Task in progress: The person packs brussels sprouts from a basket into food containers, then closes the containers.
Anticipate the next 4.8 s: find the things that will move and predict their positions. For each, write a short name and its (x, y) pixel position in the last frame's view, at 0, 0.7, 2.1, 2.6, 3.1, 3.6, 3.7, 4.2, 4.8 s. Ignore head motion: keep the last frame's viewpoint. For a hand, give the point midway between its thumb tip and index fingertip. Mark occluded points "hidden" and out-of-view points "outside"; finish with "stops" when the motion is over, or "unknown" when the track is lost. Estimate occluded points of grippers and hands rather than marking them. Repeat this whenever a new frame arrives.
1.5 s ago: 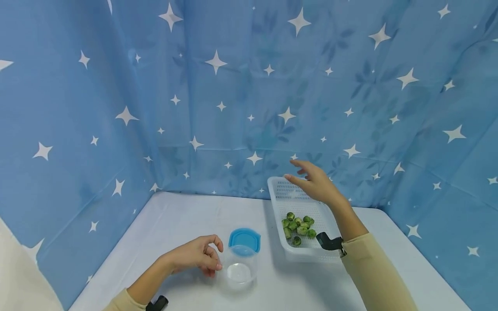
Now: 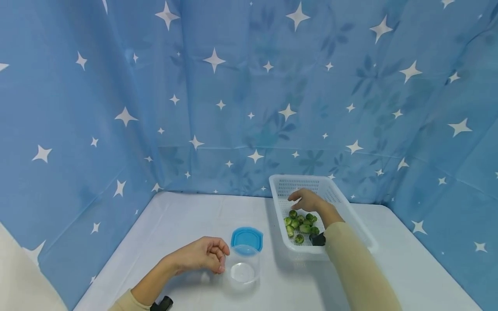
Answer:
dark green brussels sprout: (293, 214) (293, 216) (285, 191) (275, 189) (265, 205) (253, 215) (251, 217) (246, 228) (244, 238)
right hand: (294, 205) (296, 215) (288, 192) (278, 191) (267, 206) (255, 215) (254, 218) (250, 230) (248, 240)

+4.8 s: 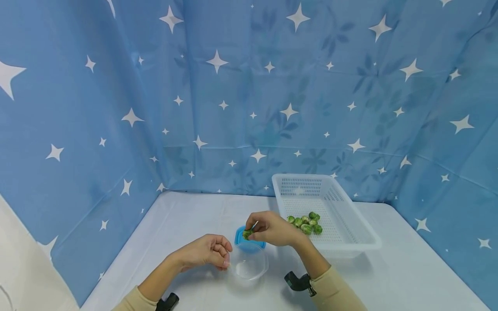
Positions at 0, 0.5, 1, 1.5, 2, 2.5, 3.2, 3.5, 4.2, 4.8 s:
dark green brussels sprout: (247, 234) (244, 243) (241, 256) (239, 260) (238, 265) (238, 265) (238, 269) stops
right hand: (251, 236) (248, 247) (246, 259) (244, 265) (243, 270) (242, 269) (244, 261) (243, 251) (260, 208) (275, 188)

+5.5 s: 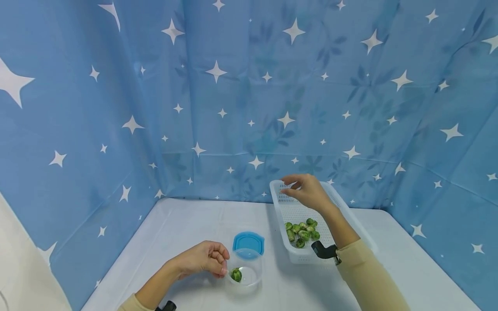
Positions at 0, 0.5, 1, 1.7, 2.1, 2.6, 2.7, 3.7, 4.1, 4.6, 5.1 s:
right hand: (285, 187) (294, 185) (298, 192) (300, 216) (304, 226) (305, 231) (305, 231) (307, 234) (306, 235) (307, 236) (303, 225)

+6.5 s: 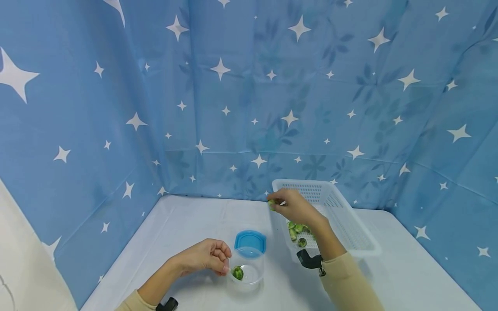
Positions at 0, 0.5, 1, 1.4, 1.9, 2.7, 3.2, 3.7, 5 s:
pale green brussels sprout: (272, 204) (267, 210) (265, 214) (256, 223) (251, 233) (247, 248) (244, 258) (244, 263) (244, 267)
right hand: (272, 205) (267, 212) (265, 216) (256, 224) (252, 235) (248, 252) (247, 262) (247, 267) (250, 267)

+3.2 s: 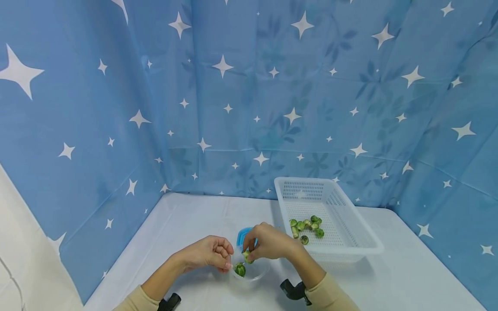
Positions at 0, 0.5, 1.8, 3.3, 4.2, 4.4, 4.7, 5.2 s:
right hand: (249, 259) (249, 264) (252, 264) (253, 232) (281, 201) (288, 195) (295, 192) (303, 190)

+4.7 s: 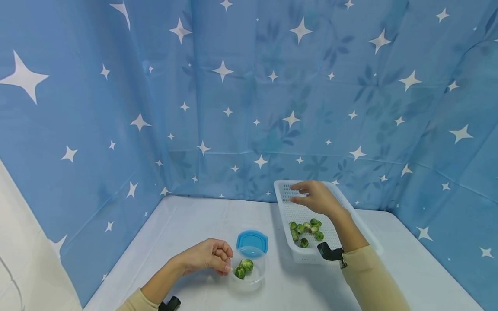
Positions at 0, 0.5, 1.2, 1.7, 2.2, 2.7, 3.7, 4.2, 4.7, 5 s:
small green brussels sprout: (318, 236) (318, 236) (318, 236) (318, 236) (318, 236) (318, 236) (319, 234) (318, 229) (315, 216) (312, 208)
right hand: (294, 195) (302, 192) (307, 200) (310, 211) (317, 225) (319, 229) (321, 234) (321, 229) (317, 215) (311, 207)

